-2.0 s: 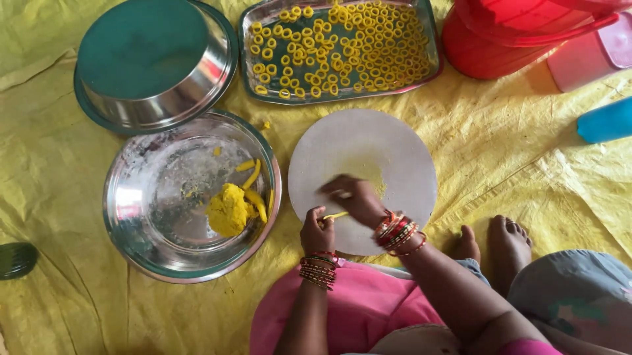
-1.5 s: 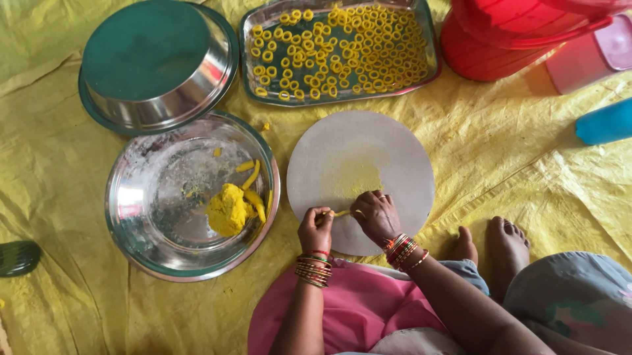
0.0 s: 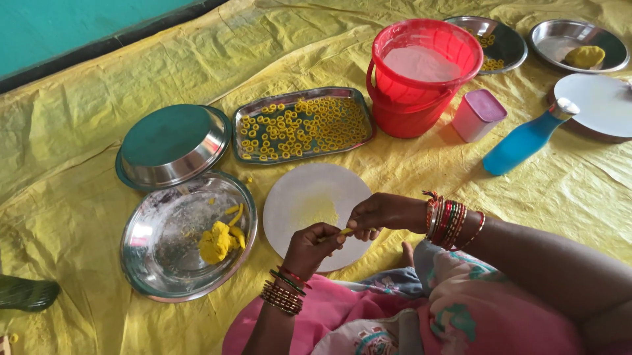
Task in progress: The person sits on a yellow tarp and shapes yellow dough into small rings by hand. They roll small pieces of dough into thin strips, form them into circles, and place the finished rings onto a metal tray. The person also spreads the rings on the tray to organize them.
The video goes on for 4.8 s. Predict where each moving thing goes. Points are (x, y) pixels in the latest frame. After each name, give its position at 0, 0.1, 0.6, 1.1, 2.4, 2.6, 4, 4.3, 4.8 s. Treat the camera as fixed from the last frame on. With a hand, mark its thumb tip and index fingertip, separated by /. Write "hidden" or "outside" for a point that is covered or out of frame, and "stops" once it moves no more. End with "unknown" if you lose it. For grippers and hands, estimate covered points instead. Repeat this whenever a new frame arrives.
small yellow dough piece: (347, 232) (345, 233) (359, 224) (344, 225) (342, 225) (346, 226) (350, 233) stops
small yellow dough piece: hidden hidden (310, 225) (322, 218) (334, 221) (335, 222) (328, 224) stops
left hand: (341, 239)/(342, 237) (343, 240)/(343, 238) (308, 222)/(313, 205) (344, 232)/(340, 218) (341, 236)/(347, 238) (345, 240)/(349, 236) (348, 237)/(345, 235) stops
right hand: (352, 224)/(354, 234) (352, 228)/(355, 236) (352, 207)/(350, 230) (352, 230)/(347, 234) (349, 231)/(341, 221) (349, 233)/(349, 224) (354, 236)/(357, 241) (358, 229)/(356, 239) (358, 233)/(359, 240)

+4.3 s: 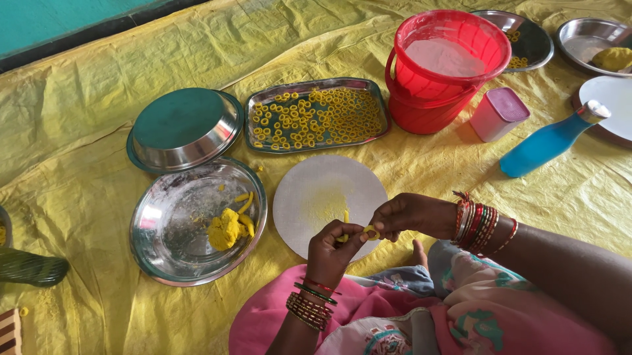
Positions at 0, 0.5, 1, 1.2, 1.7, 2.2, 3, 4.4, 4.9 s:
small yellow dough piece: (346, 221) (344, 221) (342, 220) (341, 220) (342, 223) (338, 223) (330, 247) hidden hidden
left hand: (365, 236)/(362, 234) (364, 237)/(360, 235) (360, 235)/(358, 234) (360, 236)/(357, 234) (360, 238)/(357, 238) (343, 234)/(351, 236) (333, 258)/(322, 231) (324, 246)/(324, 245) (326, 246)/(328, 246)
right hand: (377, 228)/(374, 237) (377, 231)/(376, 238) (378, 234)/(371, 236) (380, 232)/(372, 234) (376, 221)/(368, 228) (371, 230)/(371, 234) (333, 226)/(325, 213) (324, 225)/(329, 198) (327, 213)/(334, 188)

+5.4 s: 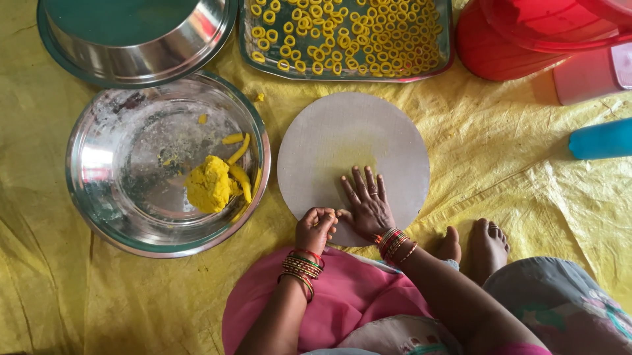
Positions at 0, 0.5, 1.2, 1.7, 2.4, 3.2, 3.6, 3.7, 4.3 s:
small yellow dough piece: hidden (355, 200) hidden hidden hidden (339, 211) (339, 221) (339, 218) (340, 215)
left hand: (332, 213)/(333, 214) (332, 214)/(333, 215) (334, 213)/(334, 215) (333, 214)/(334, 215) (334, 214)/(334, 216) (332, 216)/(324, 205) (327, 216)/(327, 212) (326, 216)/(326, 211) (339, 228)/(341, 225)
right hand: (335, 210)/(344, 173) (331, 161)/(339, 126) (331, 191)/(337, 158) (333, 205)/(340, 168) (328, 197)/(334, 160) (352, 211)/(351, 208) (350, 226)/(347, 227) (353, 223)/(348, 228) (350, 227)/(343, 215)

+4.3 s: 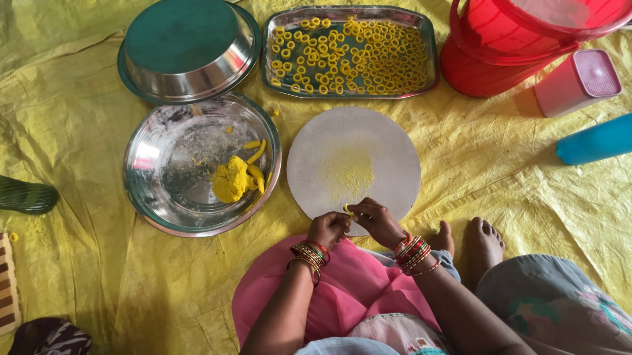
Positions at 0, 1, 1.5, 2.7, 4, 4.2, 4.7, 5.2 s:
left hand: (348, 224)/(350, 221) (339, 211)/(341, 209) (341, 211)/(333, 211) (336, 213)/(342, 209) (347, 212)/(347, 219) (347, 211)/(347, 220) (349, 214)/(349, 215) (352, 217)/(351, 219)
right hand: (355, 218)/(349, 208) (359, 213)/(349, 205) (353, 222)/(342, 207) (354, 214)/(354, 208) (352, 216)/(348, 207) (354, 217)/(349, 210) (357, 214)/(354, 211) (359, 212)/(356, 219)

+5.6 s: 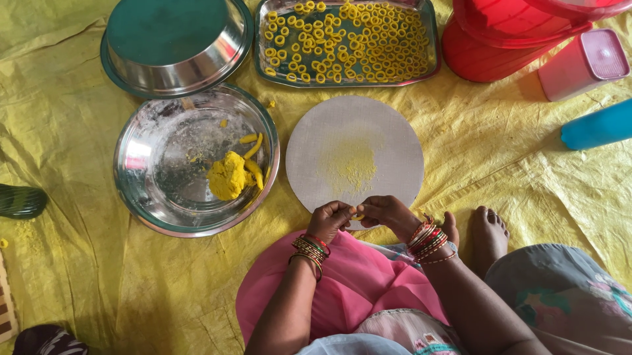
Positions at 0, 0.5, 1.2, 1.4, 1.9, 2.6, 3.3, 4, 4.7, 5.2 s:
right hand: (361, 206)/(360, 215) (363, 208)/(359, 215) (359, 210)/(357, 202) (357, 211)/(352, 204) (358, 210)/(355, 204) (357, 208)/(356, 205) (358, 210)/(360, 207) (363, 204)/(364, 212) (363, 201)/(362, 210) (370, 207)/(363, 207)

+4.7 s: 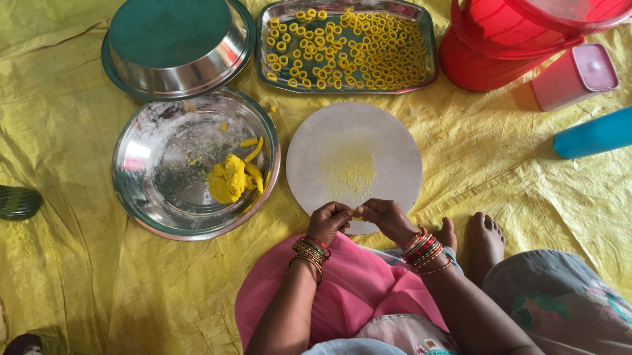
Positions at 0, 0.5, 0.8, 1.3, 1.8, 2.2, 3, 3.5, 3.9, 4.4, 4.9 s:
left hand: (351, 211)/(350, 213) (344, 207)/(346, 208) (347, 208)/(348, 209) (351, 209)/(350, 210) (346, 203)/(350, 210) (353, 209)/(354, 215) (327, 196)/(339, 198) (320, 186)/(333, 174) (327, 187)/(335, 187) (329, 191)/(336, 194) (338, 194)/(343, 200)
right hand: (360, 206)/(359, 214) (367, 212)/(360, 212) (367, 207)/(360, 211) (360, 206)/(356, 203) (361, 210)/(362, 207) (359, 211)/(357, 208) (351, 189)/(345, 172) (364, 188)/(345, 195) (354, 177)/(348, 175) (294, 154)/(284, 144) (419, 99)/(417, 99)

